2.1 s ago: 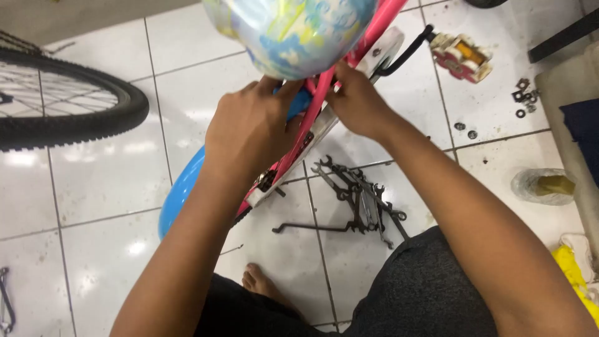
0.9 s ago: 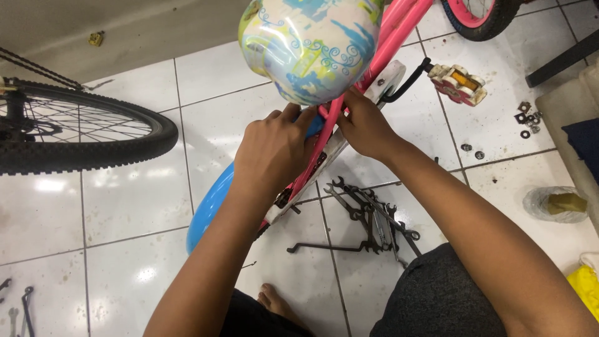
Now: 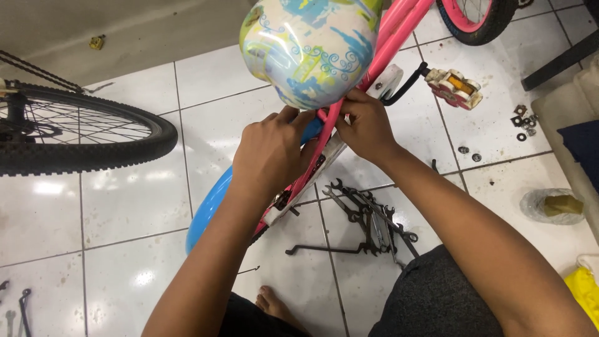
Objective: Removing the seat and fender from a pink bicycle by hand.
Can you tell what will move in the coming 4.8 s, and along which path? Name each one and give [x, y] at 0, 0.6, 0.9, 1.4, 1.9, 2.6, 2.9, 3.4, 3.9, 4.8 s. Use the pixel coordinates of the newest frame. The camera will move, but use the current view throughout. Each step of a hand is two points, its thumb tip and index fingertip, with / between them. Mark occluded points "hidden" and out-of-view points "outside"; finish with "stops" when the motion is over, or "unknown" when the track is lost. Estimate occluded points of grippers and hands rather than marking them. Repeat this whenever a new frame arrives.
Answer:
right hand: [324, 111]/[327, 119] [326, 114]/[326, 115] [327, 115]/[320, 109] [339, 113]/[331, 114] [331, 119]/[320, 112] [331, 115]/[323, 108] [331, 116]/[321, 106] [331, 121]/[320, 127] [328, 123]/[321, 113] [332, 119]/[325, 112]

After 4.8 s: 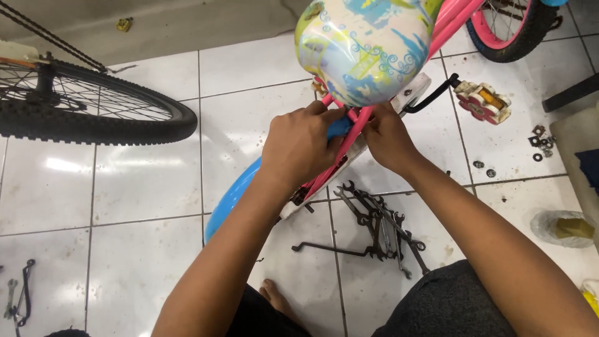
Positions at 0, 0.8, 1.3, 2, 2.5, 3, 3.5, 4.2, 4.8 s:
blue rear fender: [251, 174] [255, 177] [256, 176] [251, 175] [294, 153] [286, 154] [276, 174] [275, 175] [275, 163]
left hand: [336, 141]/[339, 114] [338, 144]/[343, 116] [339, 145]/[344, 115] [337, 149]/[343, 112] [304, 172]/[288, 130] [294, 181]/[273, 145] [269, 214]/[247, 175] stops
right hand: [361, 120]/[354, 113] [365, 125]/[352, 112] [368, 122]/[357, 108] [364, 126]/[356, 109] [359, 144]/[353, 119] [318, 171]/[307, 121] [319, 155]/[310, 116] [309, 176]/[302, 130] [356, 189]/[347, 155]

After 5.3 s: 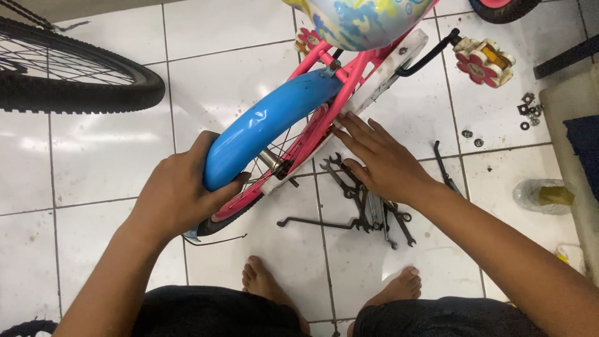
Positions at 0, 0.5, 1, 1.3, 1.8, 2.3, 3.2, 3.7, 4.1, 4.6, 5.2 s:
pink children's bicycle: [357, 70] [355, 76] [354, 77] [354, 77] [349, 41] [327, 24] [331, 26] [354, 72] [349, 88] [352, 86] [356, 73]
blue rear fender: [253, 129] [250, 133] [249, 139] [253, 138] [246, 155] [261, 175] [225, 163] [261, 144] [249, 138] [251, 138] [257, 127]
left hand: [248, 182]/[218, 147] [249, 184]/[217, 151] [245, 187]/[205, 162] [247, 189]/[211, 152] [239, 195]/[230, 155] [232, 127]/[244, 128] [215, 118]/[235, 114] [253, 193]/[233, 134] [242, 185]/[221, 124] [247, 181]/[219, 120] [251, 176]/[216, 136]
right hand: [346, 161]/[335, 128] [330, 164]/[327, 131] [360, 151]/[351, 114] [329, 158]/[316, 147] [284, 103]/[283, 90] [306, 103]/[297, 105] [276, 96]/[272, 91] [313, 138]/[317, 90] [316, 136]/[347, 82] [317, 137]/[340, 87] [364, 157]/[372, 111]

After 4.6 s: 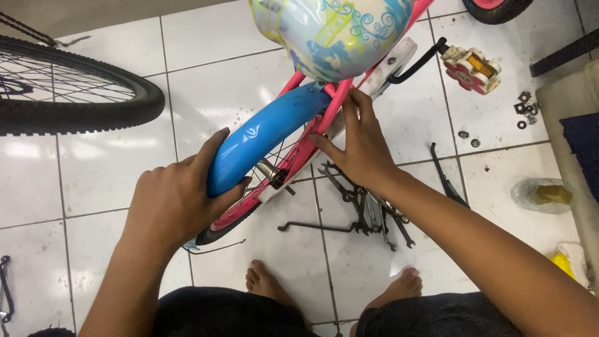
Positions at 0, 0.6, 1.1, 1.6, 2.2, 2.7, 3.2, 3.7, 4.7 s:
pink children's bicycle: [343, 88] [352, 74] [352, 64] [349, 66] [351, 69] [351, 69] [350, 71] [354, 69] [343, 80]
blue rear fender: [248, 142] [253, 132] [237, 117] [223, 118] [227, 125] [224, 125] [230, 128] [227, 132] [226, 118]
small silver wrench: hidden hidden hidden hidden [385, 197] [399, 196] [442, 249] hidden hidden
left hand: [246, 183]/[218, 126] [250, 179]/[215, 142] [228, 177]/[188, 146] [225, 176]/[195, 144] [231, 175]/[194, 146] [232, 176]/[196, 146] [235, 182]/[195, 155] [231, 181]/[200, 152] [228, 185]/[231, 129]
right hand: [312, 138]/[332, 89] [358, 156]/[365, 111] [388, 219]/[397, 195] [384, 212]/[389, 198] [383, 207]/[386, 188] [392, 206]/[399, 189] [455, 262]/[462, 271] [468, 271]/[473, 267] [381, 206]/[377, 193]

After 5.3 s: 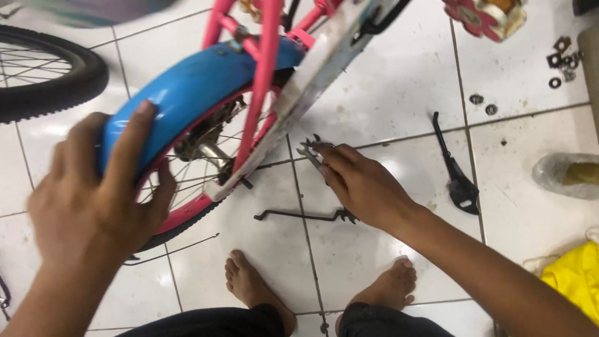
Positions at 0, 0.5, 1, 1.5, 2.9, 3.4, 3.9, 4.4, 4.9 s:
pink children's bicycle: [276, 33] [245, 53] [235, 53] [248, 52] [248, 52] [248, 52] [271, 39] [296, 10] [310, 20]
blue rear fender: [164, 98] [171, 118] [163, 124] [136, 147] [136, 147] [136, 147] [231, 103] [257, 48] [226, 101]
small silver wrench: hidden [240, 175] [285, 182] [283, 180] hidden [275, 103] hidden hidden hidden
red-handled screwdriver: hidden hidden [251, 151] hidden [297, 199] [283, 118] [242, 107] [214, 73] hidden
left hand: [156, 150]/[145, 102] [164, 168]/[140, 107] [181, 178]/[145, 122] [237, 266]/[271, 236] [103, 203]/[89, 209] [159, 161]/[132, 111] [241, 143]/[219, 51] [229, 86]/[221, 51] [238, 50]/[228, 42]
right hand: [327, 172]/[315, 149] [250, 187]/[228, 141] [269, 177]/[248, 135] [305, 200]/[293, 177] [286, 209]/[287, 194] [288, 100]/[271, 93] [246, 89]/[272, 58] [220, 52]/[270, 61] [297, 9]/[300, 53]

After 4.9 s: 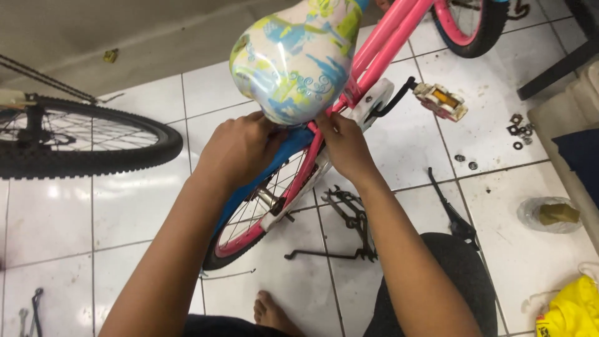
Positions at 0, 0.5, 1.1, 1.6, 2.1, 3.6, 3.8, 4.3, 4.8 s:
pink children's bicycle: [323, 120] [324, 115] [325, 116] [326, 112] [329, 109] [329, 107] [331, 108] [336, 108] [338, 105]
left hand: [280, 136]/[273, 131] [276, 131]/[266, 132] [276, 133]/[267, 135] [275, 134]/[270, 135] [281, 135]/[270, 132] [297, 115]/[277, 134] [287, 122]/[281, 127] [292, 128]/[277, 135] [290, 125]/[288, 117]

